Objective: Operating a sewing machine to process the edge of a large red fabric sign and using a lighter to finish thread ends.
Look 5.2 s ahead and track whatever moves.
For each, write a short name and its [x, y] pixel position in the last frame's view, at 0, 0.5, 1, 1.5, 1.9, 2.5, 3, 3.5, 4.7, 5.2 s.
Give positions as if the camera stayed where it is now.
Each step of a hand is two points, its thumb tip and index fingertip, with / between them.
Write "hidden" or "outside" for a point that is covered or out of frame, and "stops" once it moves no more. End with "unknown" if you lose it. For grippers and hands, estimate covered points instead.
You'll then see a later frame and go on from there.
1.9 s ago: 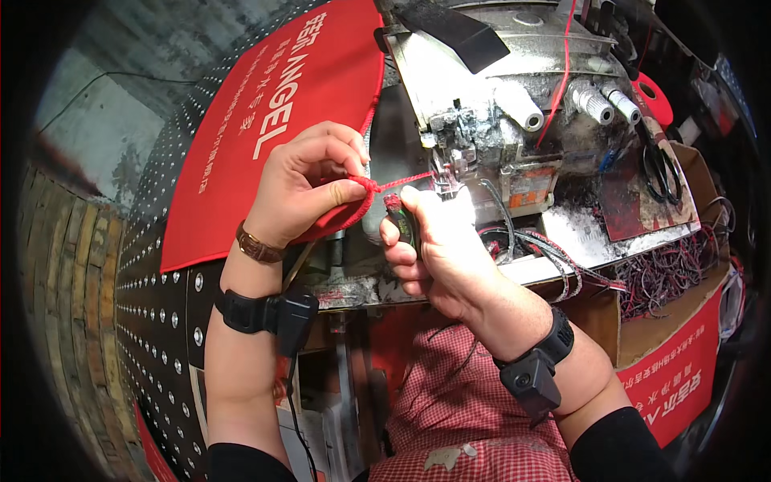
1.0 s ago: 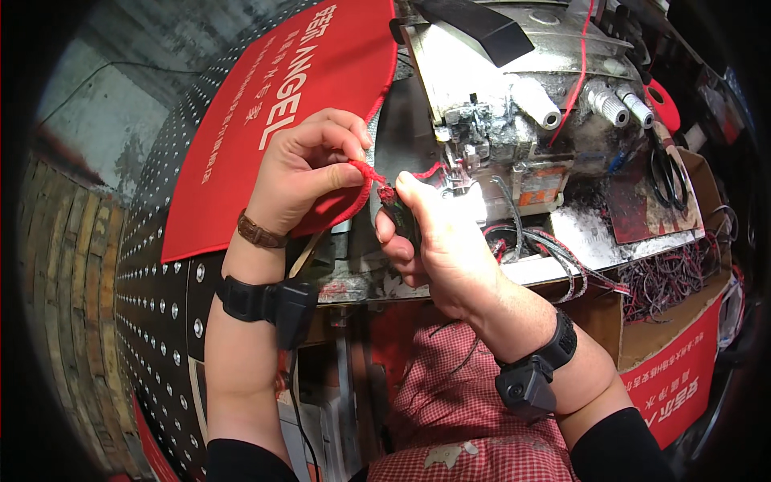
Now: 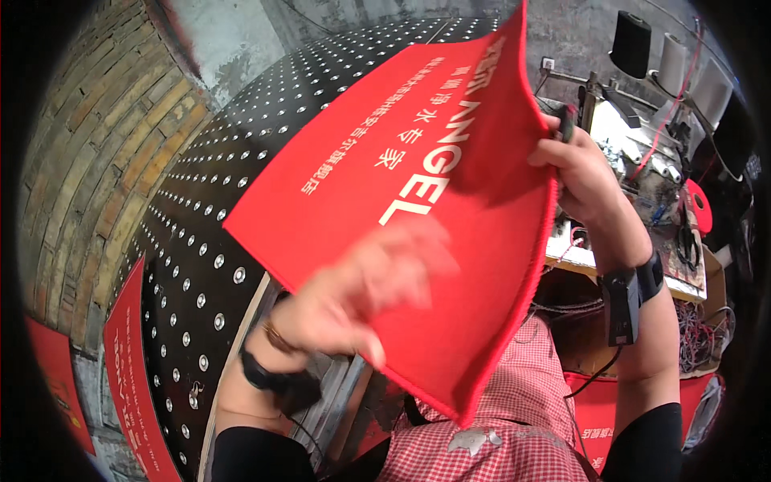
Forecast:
red printed fabric mat: [410, 163] [409, 170] [397, 168] [368, 178] [401, 179] [721, 286] [638, 448] hidden [652, 428] [652, 428]
red printed fabric mat: [130, 374] [130, 374] [130, 374] [130, 374] [130, 374] [130, 374] [130, 374] [130, 374] [264, 205] [272, 297]
dark lighter: [565, 127] [578, 131] [565, 252] [565, 196] [575, 174] hidden hidden hidden hidden [457, 206]
left hand: [392, 362]/[422, 267] [508, 331]/[576, 324] [410, 234]/[407, 241] [327, 294]/[349, 251] [250, 234]/[224, 221] [283, 327]/[235, 345] [575, 395]/[581, 390] [211, 318]/[201, 310] [182, 323]/[181, 318] [130, 368]/[137, 354]
right hand: [532, 151]/[519, 133] [545, 120]/[535, 133] [458, 263]/[479, 255] [510, 207]/[518, 193] [546, 172]/[547, 170] unknown

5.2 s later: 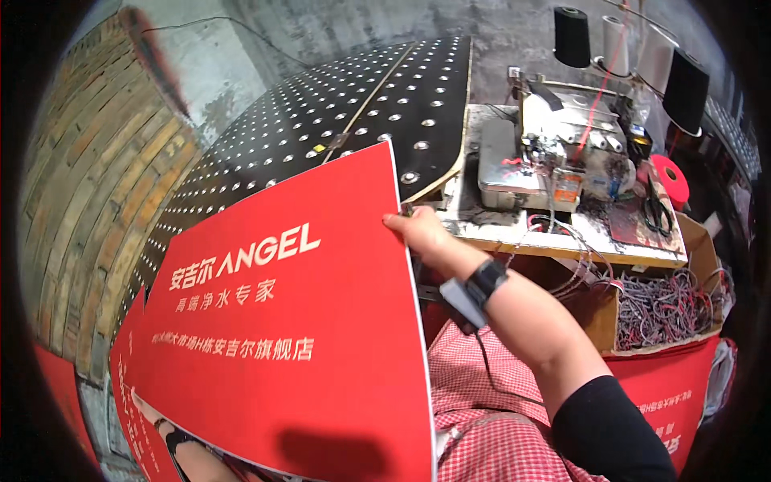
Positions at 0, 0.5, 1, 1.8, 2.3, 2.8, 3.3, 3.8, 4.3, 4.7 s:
red printed fabric mat: [259, 307] [336, 307] [352, 292] [391, 199] [412, 152] [422, 118] [430, 100] [392, 178] [398, 209] [373, 251]
dark lighter: [407, 211] [523, 317] [531, 297] [550, 297] [561, 290] [557, 237] [536, 205] [368, 318] [547, 174] [526, 217]
left hand: [131, 388]/[138, 376] [170, 380]/[160, 363] [176, 374]/[167, 356] [201, 294]/[208, 290] [219, 242]/[220, 239] [234, 204]/[234, 201] [243, 172]/[241, 170] [183, 317]/[148, 279] [174, 375]/[180, 369] [166, 401]/[167, 389]
right hand: [387, 217]/[385, 226] [501, 308]/[489, 310] [510, 286]/[500, 291] [520, 293]/[530, 258] [526, 289]/[525, 283] [528, 233]/[528, 228] [524, 195]/[524, 185] [367, 309]/[371, 284] [512, 180]/[523, 178] [509, 216]/[512, 192]

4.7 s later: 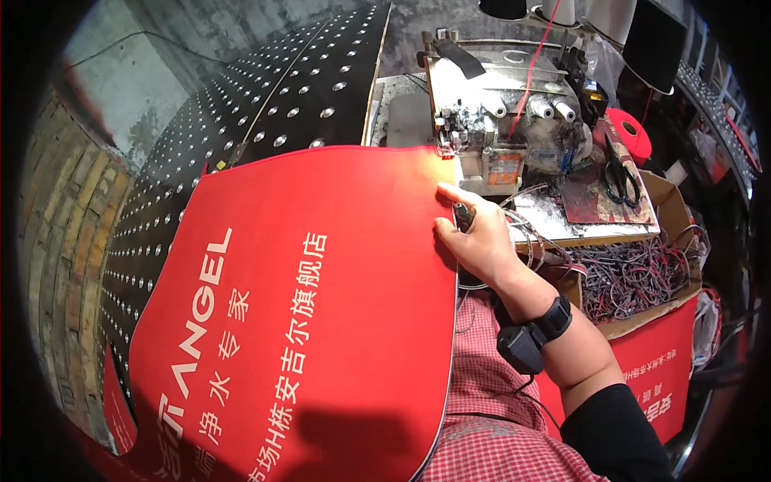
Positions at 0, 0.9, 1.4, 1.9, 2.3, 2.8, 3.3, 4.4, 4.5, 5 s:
red printed fabric mat: [247, 331] [263, 302] [272, 245] [278, 193] [293, 150] [315, 116] [331, 88] [239, 243] [240, 247] [231, 308]
dark lighter: [463, 217] [479, 315] [489, 289] [504, 310] [506, 320] [510, 322] [489, 224] [420, 343] [485, 191] [465, 223]
left hand: [155, 453]/[154, 438] [167, 447]/[172, 428] [179, 439]/[187, 420] [184, 386]/[187, 370] [180, 335]/[182, 322] [180, 258]/[178, 248] [203, 194]/[200, 187] [167, 337]/[181, 314] [173, 337]/[188, 319] [162, 412]/[165, 382]
right hand: [440, 219]/[444, 186] [446, 311]/[455, 263] [455, 287]/[458, 250] [465, 308]/[463, 278] [465, 321]/[461, 302] [466, 319]/[463, 305] [464, 215]/[464, 207] [374, 358]/[386, 360] [445, 181]/[448, 179] [446, 227]/[445, 189]

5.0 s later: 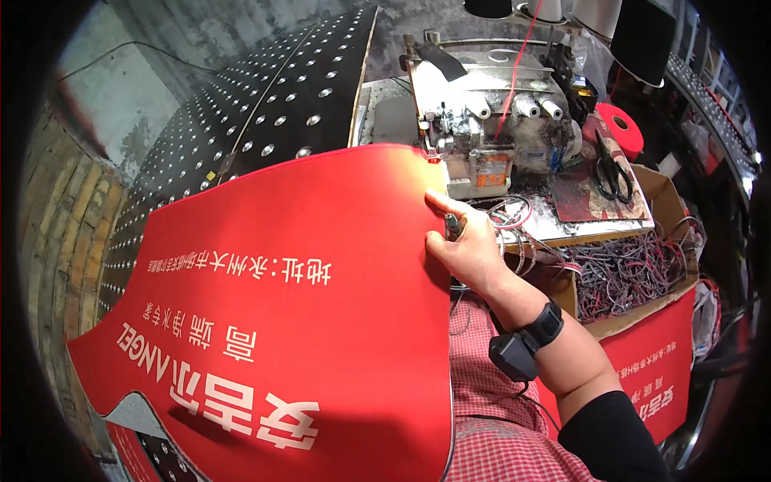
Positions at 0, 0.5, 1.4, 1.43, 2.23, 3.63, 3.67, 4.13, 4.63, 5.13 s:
red printed fabric mat: [223, 319] [244, 261] [270, 159] [271, 155] [290, 100] [227, 320] [229, 316] [236, 351] [258, 283] [259, 202]
dark lighter: [453, 227] [465, 256] [488, 322] [488, 321] [455, 196] [465, 181] [459, 174] [446, 209] [466, 298] [464, 306]
left hand: [162, 424]/[164, 393] [156, 424]/[159, 395] [179, 274]/[183, 267] [180, 269]/[184, 262] [202, 182]/[194, 180] [142, 414]/[151, 396] [144, 415]/[152, 398] [152, 459]/[148, 437] [168, 422]/[173, 401] [170, 378]/[132, 346]
right hand: [433, 232]/[432, 194] [443, 253]/[448, 222] [454, 311]/[456, 295] [455, 308]/[457, 294] [448, 190]/[445, 172] [421, 195]/[434, 180] [422, 185]/[437, 164] [425, 216]/[428, 182] [430, 303]/[441, 247] [431, 317]/[435, 259]

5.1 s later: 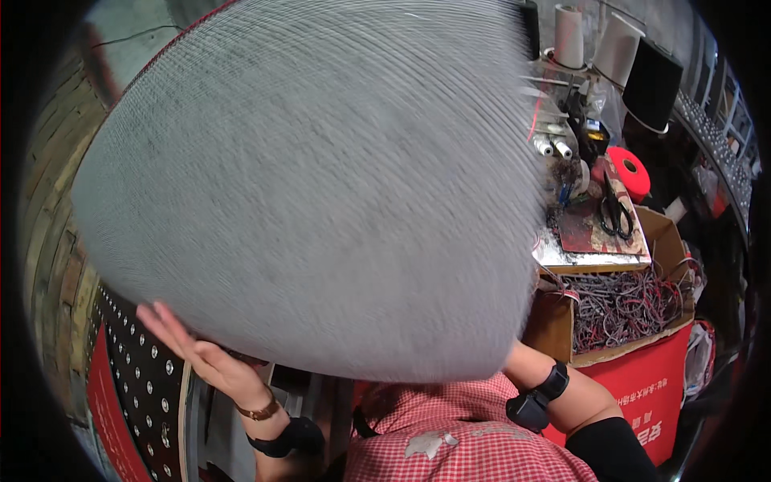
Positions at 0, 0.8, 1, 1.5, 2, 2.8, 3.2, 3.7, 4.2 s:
red printed fabric mat: [313, 193] [310, 235] [314, 210] [336, 163] [361, 121] [355, 97] [348, 107] [395, 93] [416, 105]
dark lighter: [475, 314] [471, 326] [479, 342] [490, 350] [503, 320] [496, 298] [468, 283] [436, 207] [429, 199]
left hand: [192, 340]/[153, 305] [214, 391]/[212, 374] [226, 373]/[218, 358] [228, 302]/[216, 289] [244, 224]/[237, 216] [274, 150]/[269, 150] [248, 152]/[234, 145] [407, 167]/[411, 161] [414, 172]/[410, 166]
right hand: [445, 321]/[453, 270] [439, 331]/[452, 284] [442, 348]/[448, 304] [453, 352]/[450, 320] [472, 307]/[465, 290] [472, 292]/[465, 282] [460, 295]/[456, 283] [440, 186]/[425, 214] [434, 180]/[420, 203]

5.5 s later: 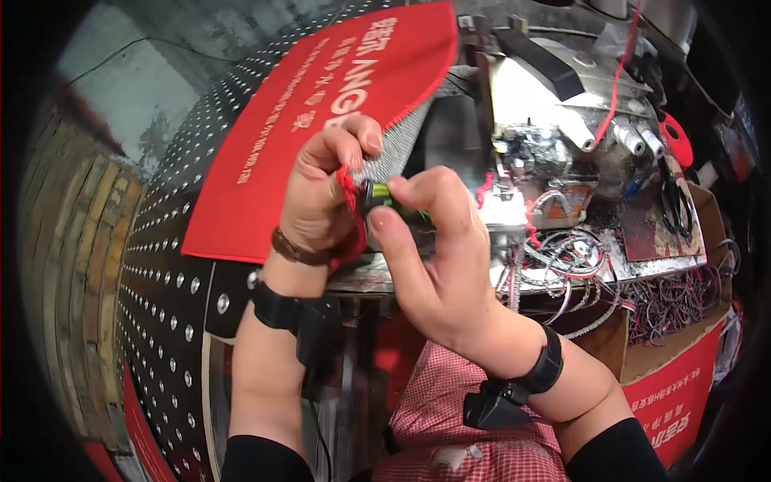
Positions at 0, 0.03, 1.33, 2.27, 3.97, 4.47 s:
red printed fabric mat: [319, 108] [262, 131] hidden [655, 428] hidden hidden
dark lighter: [383, 196] [370, 210] hidden hidden hidden hidden
bunch of trimmed fabric strips: [566, 265] [566, 265] hidden [588, 254] hidden hidden
left hand: [357, 182]/[352, 168] [335, 194]/[334, 181] outside [580, 286]/[574, 279] outside outside
right hand: [390, 210]/[407, 193] [377, 222]/[396, 203] unknown

